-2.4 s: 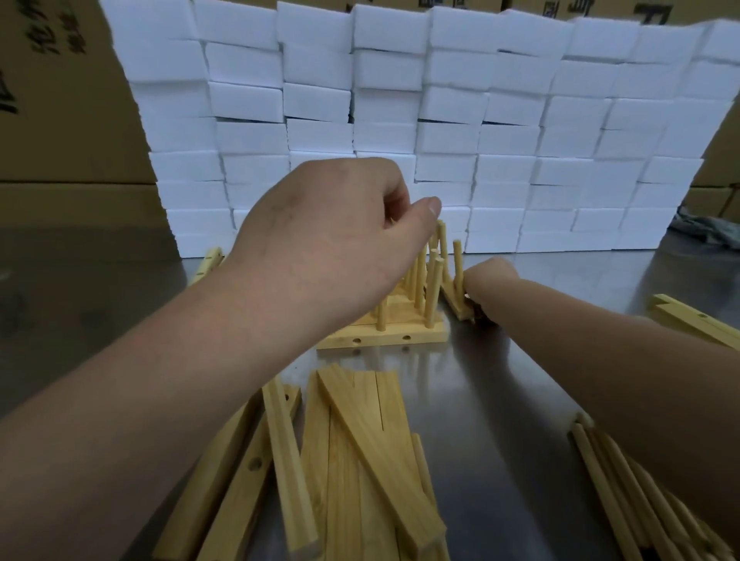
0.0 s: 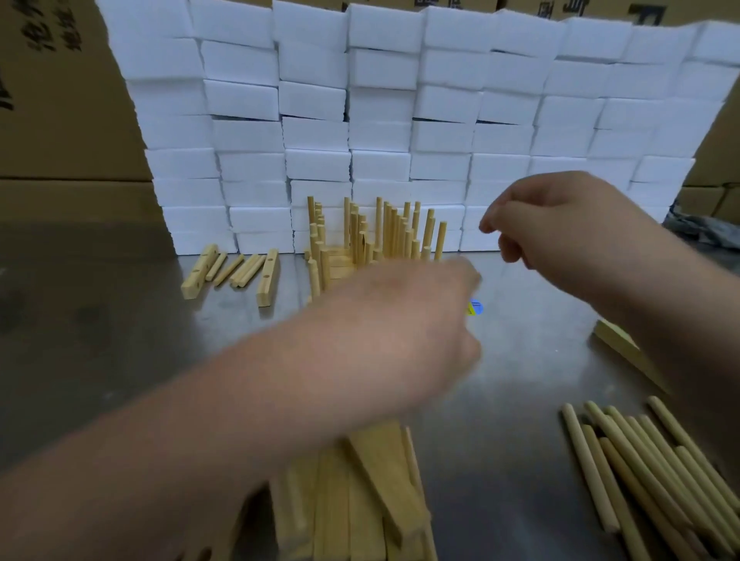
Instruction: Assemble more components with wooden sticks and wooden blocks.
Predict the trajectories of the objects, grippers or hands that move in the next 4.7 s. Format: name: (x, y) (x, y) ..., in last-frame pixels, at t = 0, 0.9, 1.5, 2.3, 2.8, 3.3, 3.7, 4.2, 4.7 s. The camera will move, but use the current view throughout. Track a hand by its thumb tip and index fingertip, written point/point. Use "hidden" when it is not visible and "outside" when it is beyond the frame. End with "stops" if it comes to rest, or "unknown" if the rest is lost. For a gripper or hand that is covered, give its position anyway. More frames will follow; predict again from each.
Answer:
wooden block with holes: (382, 468) (374, 466) (385, 456) (417, 240) (405, 242) (380, 260) stops
round wooden stick: hidden (476, 213) (478, 208) (510, 176) (503, 191) (465, 216) (469, 213) (463, 212) (468, 218)
left hand: (458, 310)/(453, 310) (375, 424)/(409, 391) (364, 444)/(422, 403) (399, 229)/(430, 187) (403, 230)/(435, 214) (407, 220)/(435, 189) (409, 228)/(431, 171) (405, 220)/(431, 175) (402, 202)/(436, 168)
right hand: (490, 207)/(473, 231) (466, 207)/(454, 226) (469, 200)/(455, 218) (521, 164)/(485, 171) (505, 177)/(494, 203) (466, 206)/(459, 233) (470, 201)/(465, 230) (458, 202)/(455, 227) (456, 214)/(465, 231)

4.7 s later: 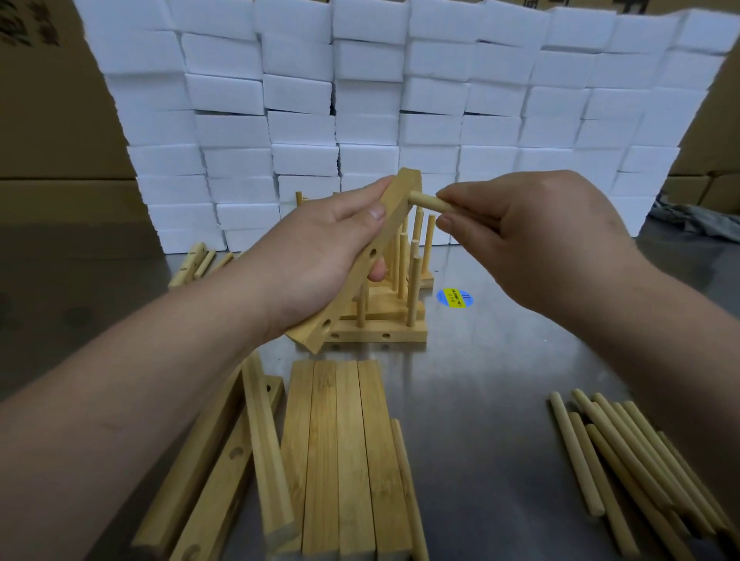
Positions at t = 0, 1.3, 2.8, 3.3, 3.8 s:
wooden block with holes: (361, 257) (354, 229) (476, 242) (480, 234) (528, 194)
round wooden stick: (453, 209) (463, 173) (469, 122) (422, 138) (477, 90)
left hand: (387, 195)/(420, 159) (373, 195)/(400, 201) unknown
right hand: (441, 205)/(451, 223) (487, 140)/(467, 159) (465, 204)/(447, 220) (476, 203)/(454, 213) (522, 163)/(498, 172)

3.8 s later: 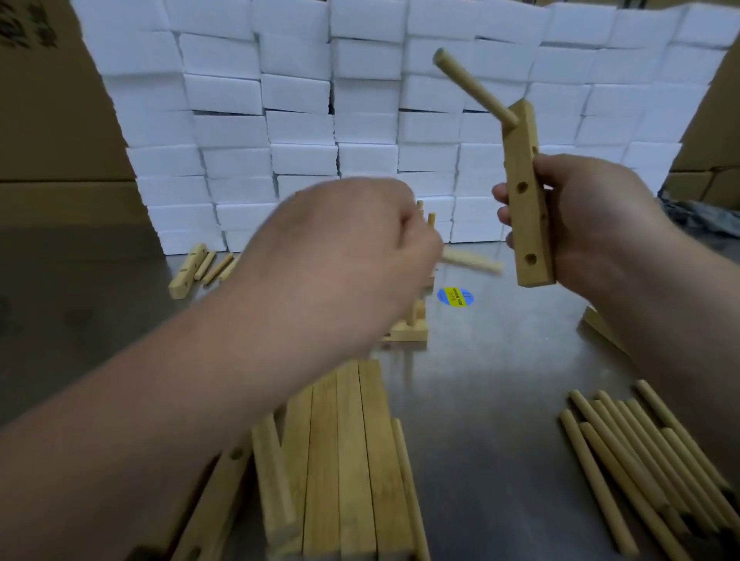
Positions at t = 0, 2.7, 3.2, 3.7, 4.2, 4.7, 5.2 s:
wooden block with holes: (527, 192) (513, 215) (500, 220) (539, 189) (512, 194) (503, 199) (504, 194)
round wooden stick: (475, 88) (454, 123) (435, 133) (475, 96) (426, 105) (414, 121) (411, 117)
round wooden stick: hidden (459, 168) (442, 182) (480, 150) (440, 169) (429, 189) (428, 190)
round wooden stick: (598, 480) (598, 480) (551, 404) (505, 328) (458, 251) (454, 268) (452, 271)
right hand: (521, 161)/(496, 170) (506, 180)/(487, 185) (492, 184)/(474, 195) (535, 152)/(515, 158) (504, 153)/(481, 167) (494, 158)/(471, 164) (497, 152)/(475, 155)

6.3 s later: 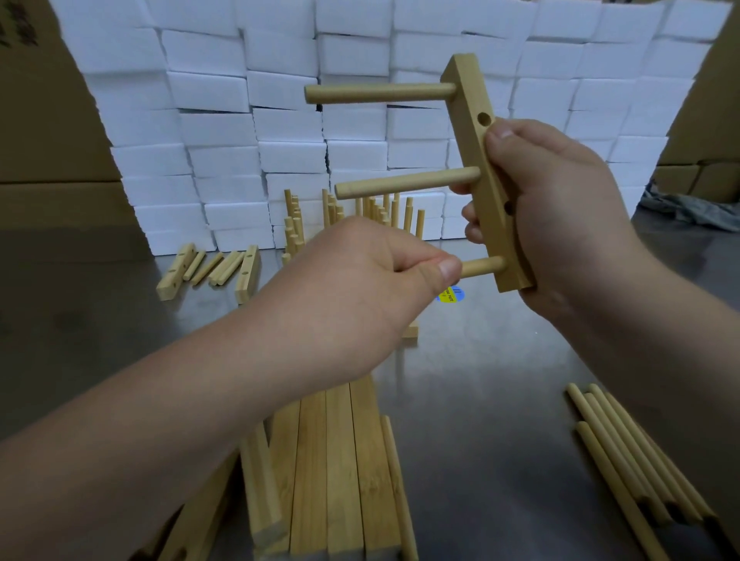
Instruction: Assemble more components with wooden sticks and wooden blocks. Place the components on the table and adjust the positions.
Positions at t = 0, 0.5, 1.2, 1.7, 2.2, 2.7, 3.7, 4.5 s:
wooden block with holes: (487, 174) (516, 189) (416, 224) (463, 234) (446, 315) (448, 317) (441, 289) (422, 276)
round wooden stick: (380, 93) (485, 50) (391, 98) (462, 151) (450, 207) (441, 248) (418, 238) hidden
round wooden stick: (407, 183) (504, 90) (414, 132) (472, 170) (459, 229) (450, 272) (436, 244) (418, 235)
round wooden stick: (453, 270) (537, 130) (455, 165) (493, 187) (474, 249) (460, 296) (454, 260) (431, 240)
left hand: (468, 260)/(475, 306) (393, 213)/(421, 238) (427, 233)/(450, 256) (404, 229)/(415, 239) (407, 235)/(421, 247) (408, 243)/(423, 252) (452, 364)/(430, 351) (448, 371)/(425, 358)
right hand: (480, 129)/(460, 138) (505, 153)/(479, 149) (416, 201)/(401, 218) (473, 254)/(463, 247) (459, 308)/(454, 316) (472, 313)/(462, 323) (438, 296)/(456, 309) (431, 284)/(438, 286)

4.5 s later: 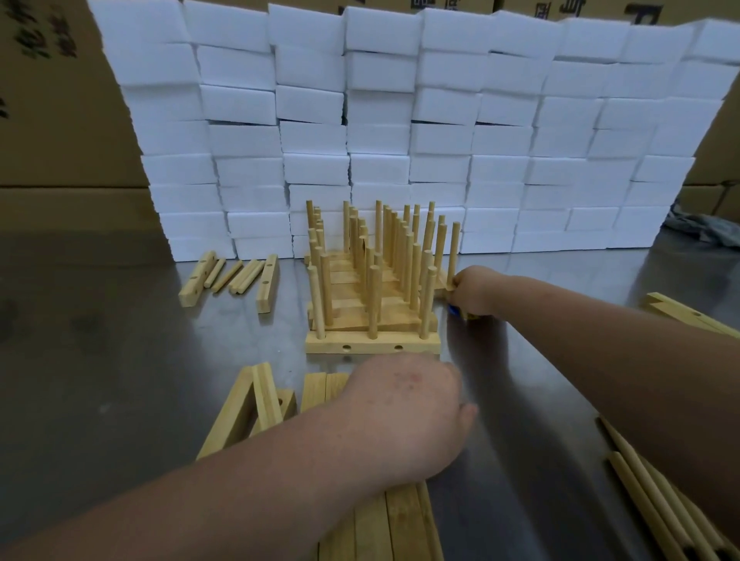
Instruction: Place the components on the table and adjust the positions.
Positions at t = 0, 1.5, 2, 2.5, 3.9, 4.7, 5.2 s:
wooden block with holes: (439, 289) (422, 294) stops
wooden block with holes: (407, 515) (407, 515) (407, 515) (407, 515) (454, 355) (490, 363) (494, 366)
round wooden stick: (645, 507) hidden hidden hidden (384, 249) (414, 273) (429, 279)

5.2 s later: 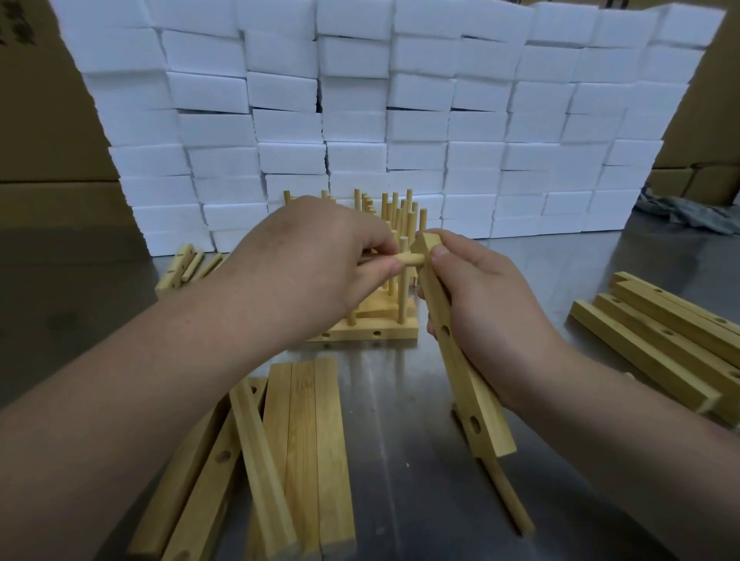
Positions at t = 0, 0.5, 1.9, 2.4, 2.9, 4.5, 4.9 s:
wooden block with holes: (461, 345) (463, 346) (513, 270) (506, 275) (513, 270) hidden hidden
round wooden stick: (393, 261) (399, 261) (443, 177) (431, 179) (434, 170) hidden hidden
round wooden stick: (495, 474) (495, 474) (420, 251) (443, 250) (445, 253) hidden hidden
left hand: (409, 254)/(406, 247) (408, 247)/(404, 272) (393, 247)/(434, 248) (429, 249)/(444, 244) (433, 247)/(453, 254) unknown
right hand: (429, 241)/(402, 231) (431, 237)/(398, 226) (504, 200)/(495, 214) (501, 199)/(484, 221) (504, 182)/(492, 209) unknown

